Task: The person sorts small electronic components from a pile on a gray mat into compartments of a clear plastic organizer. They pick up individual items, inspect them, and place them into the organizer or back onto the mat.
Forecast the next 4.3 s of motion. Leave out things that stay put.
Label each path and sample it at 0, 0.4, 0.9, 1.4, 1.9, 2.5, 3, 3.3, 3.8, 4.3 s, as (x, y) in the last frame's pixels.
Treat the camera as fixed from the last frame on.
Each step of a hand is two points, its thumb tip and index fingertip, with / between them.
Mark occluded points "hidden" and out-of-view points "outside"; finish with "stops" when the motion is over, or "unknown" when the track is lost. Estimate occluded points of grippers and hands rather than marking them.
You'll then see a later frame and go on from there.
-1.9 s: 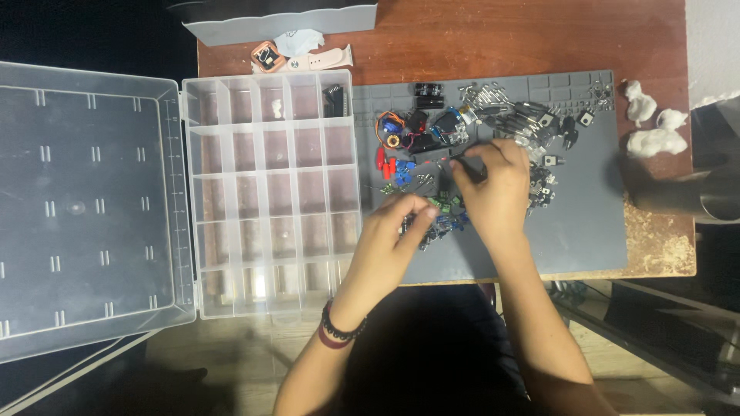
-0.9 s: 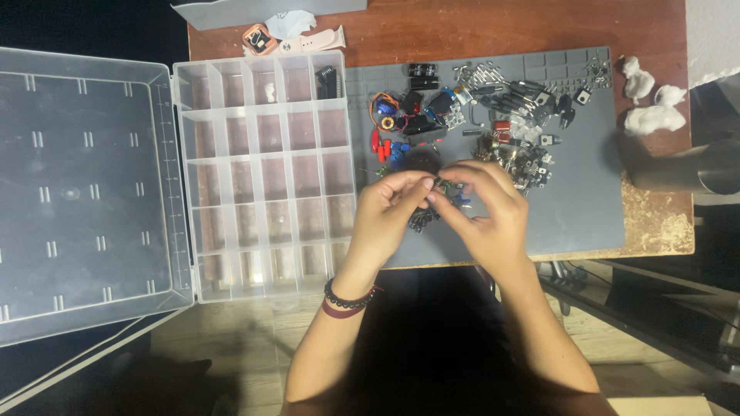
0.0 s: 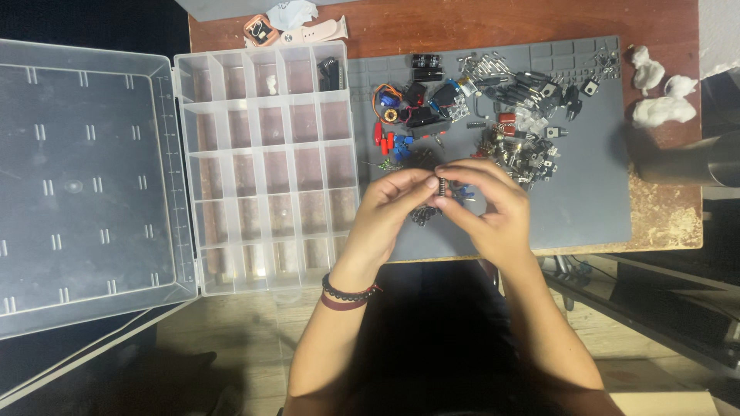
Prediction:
left hand: (440, 180)/(446, 174) (448, 191)/(452, 184) (442, 197)/(435, 181) (441, 197)/(434, 181) (441, 197)/(436, 179) (440, 197)/(432, 179) (430, 188)/(430, 183) (436, 187)/(438, 177) (430, 178)/(431, 171) (430, 181)/(432, 169)
right hand: (434, 195)/(439, 173) (431, 201)/(439, 178) (441, 193)/(439, 178) (442, 185)/(438, 178) (444, 180)/(441, 174) (445, 179)/(436, 174) (436, 181)/(437, 176) (440, 181)/(437, 178) (435, 183)/(436, 175) (439, 176)/(436, 172)

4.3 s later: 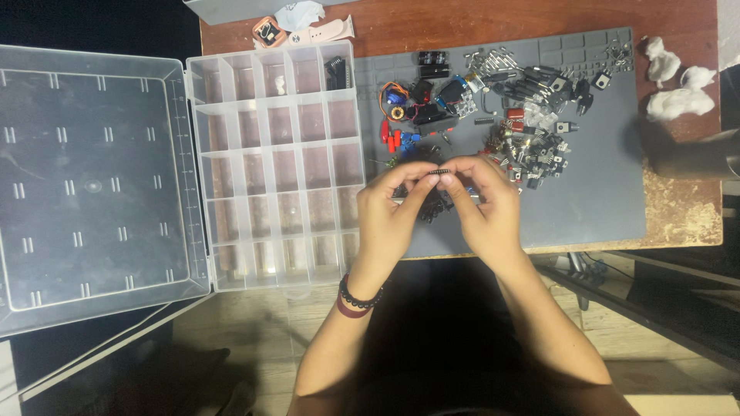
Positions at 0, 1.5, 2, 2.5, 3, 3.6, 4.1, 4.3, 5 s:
black IC chip with metal pins: (439, 172) (440, 185) (440, 184) (443, 184) (443, 181) (441, 179) (435, 191) (437, 188) (442, 199)
left hand: (436, 178)/(437, 167) (429, 187)/(436, 177) (437, 192)/(436, 176) (439, 189)/(439, 174) (439, 188)/(437, 173) (445, 189)/(438, 174) (434, 190)/(440, 184) (441, 196)/(439, 179) (443, 203)/(443, 186)
right hand: (445, 173)/(441, 169) (436, 186)/(449, 183) (443, 183)/(442, 171) (452, 178)/(442, 170) (442, 184)/(441, 171) (441, 184)/(442, 176) (436, 192)/(438, 185) (433, 192)/(438, 186) (427, 197)/(439, 195)

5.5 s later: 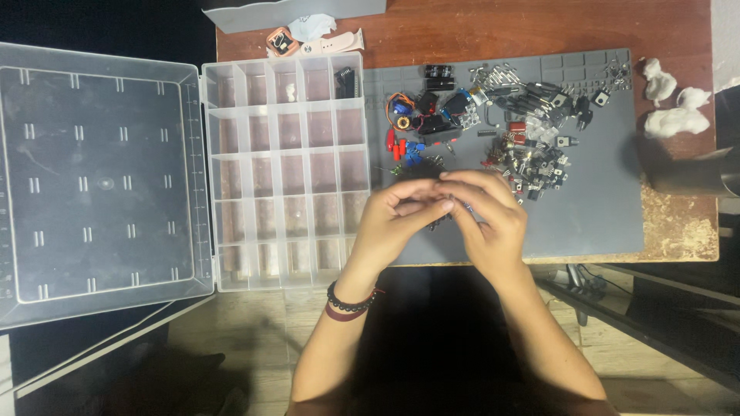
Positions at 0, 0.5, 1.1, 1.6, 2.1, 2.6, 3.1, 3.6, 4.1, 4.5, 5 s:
black IC chip with metal pins: (449, 200) (437, 199) (426, 182) (408, 167) (350, 72) hidden hidden hidden hidden hidden hidden
black IC chip with metal pins: (487, 133) (487, 133) (487, 133) (487, 133) (487, 133) (487, 133) (486, 132) (449, 165) (441, 178) (440, 179) (436, 170)
left hand: (452, 206)/(444, 185) (439, 201)/(440, 188) (423, 185)/(422, 168) (401, 168)/(402, 159) (345, 76)/(347, 68) (373, 100)/(370, 91) (435, 182)/(435, 172) (446, 179)/(446, 147) (441, 185)/(445, 160) (448, 185)/(447, 161) (427, 177)/(436, 159)
right hand: (444, 194)/(437, 185) (438, 201)/(436, 190) (434, 192)/(436, 177) (445, 190)/(444, 181) (488, 176)/(490, 170) (516, 150)/(518, 141) (486, 132)/(485, 126) (453, 164)/(447, 157) (443, 176)/(432, 171) (435, 176)/(428, 180) (443, 176)/(426, 175)

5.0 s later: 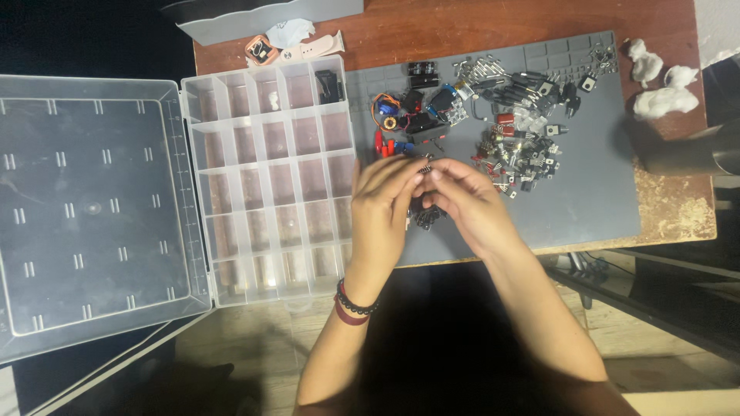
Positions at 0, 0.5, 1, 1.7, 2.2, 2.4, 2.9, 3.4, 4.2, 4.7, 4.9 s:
left hand: (417, 179)/(424, 160) (423, 185)/(417, 177) (429, 183)/(431, 166) (423, 184)/(430, 165) (426, 184)/(423, 173) (427, 185)/(423, 175) (429, 191)/(426, 176) (425, 187)/(425, 173) (416, 179)/(426, 165) (418, 184)/(427, 171) (425, 188)/(428, 170)
right hand: (433, 175)/(416, 176) (430, 177)/(424, 177) (435, 175)/(428, 180) (426, 182)/(431, 177) (428, 180)/(428, 170) (432, 180)/(431, 170) (438, 181)/(430, 178) (437, 179)/(428, 183) (438, 179)/(425, 181) (441, 174)/(427, 184) (442, 175)/(422, 188)

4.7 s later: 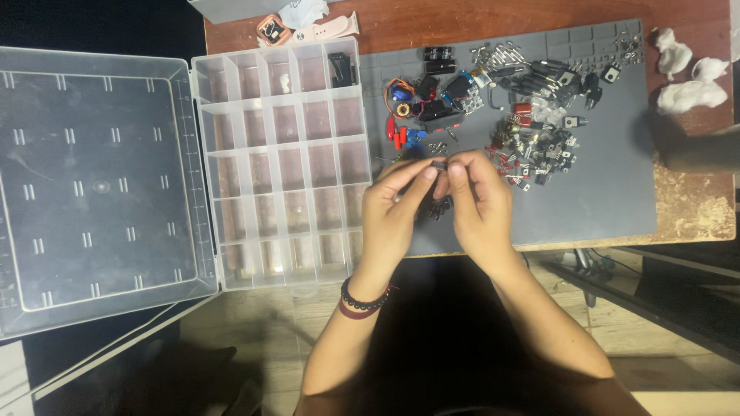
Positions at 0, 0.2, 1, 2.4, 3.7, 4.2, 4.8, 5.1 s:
black IC chip with metal pins: (441, 166) (442, 170) (446, 177) (450, 176) (440, 172) (356, 66) hidden hidden
left hand: (431, 172)/(441, 159) (439, 176)/(442, 157) (454, 189)/(439, 166) (440, 177)/(440, 165) (439, 174)/(439, 156) (360, 70)/(355, 62) (409, 121)/(402, 115) (454, 183)/(456, 173)
right hand: (455, 163)/(440, 173) (456, 164)/(434, 177) (443, 186)/(447, 167) (456, 178)/(455, 168) (442, 174)/(421, 192) (480, 161)/(468, 183) (514, 141)/(517, 138) (518, 126)/(511, 118)

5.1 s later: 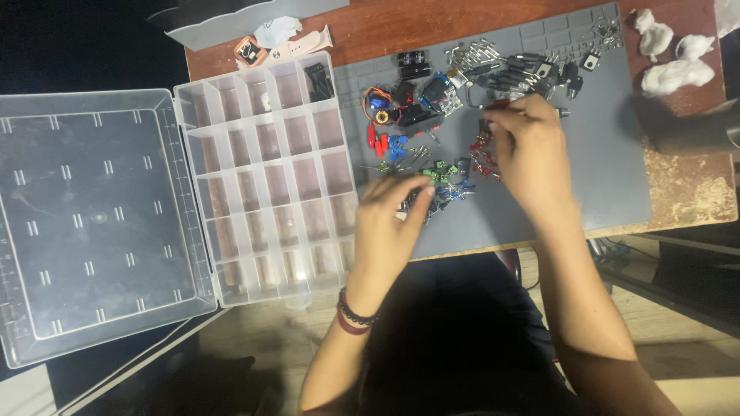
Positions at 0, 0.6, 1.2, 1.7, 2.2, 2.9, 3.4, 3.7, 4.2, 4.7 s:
short black IC chip with metal pins: hidden hidden (494, 134) (435, 172) (420, 174) (418, 178) (425, 180) (427, 181) (428, 183) (423, 178)
left hand: (429, 188)/(431, 178) (430, 196)/(431, 188) (434, 187)/(434, 176) (428, 178)/(424, 162) (412, 174)/(407, 156) (414, 175)/(411, 162) (420, 179)/(417, 170) (421, 183)/(419, 174) (419, 182)/(419, 171) (417, 177)/(415, 167)
right hand: (495, 124)/(486, 117) (491, 139)/(482, 120) (496, 141)/(492, 131) (435, 176)/(429, 164) (423, 179)/(418, 166) (424, 180)/(419, 169) (428, 179)/(424, 171) (430, 181)/(428, 174) (433, 184)/(429, 173) (424, 183)/(421, 167)

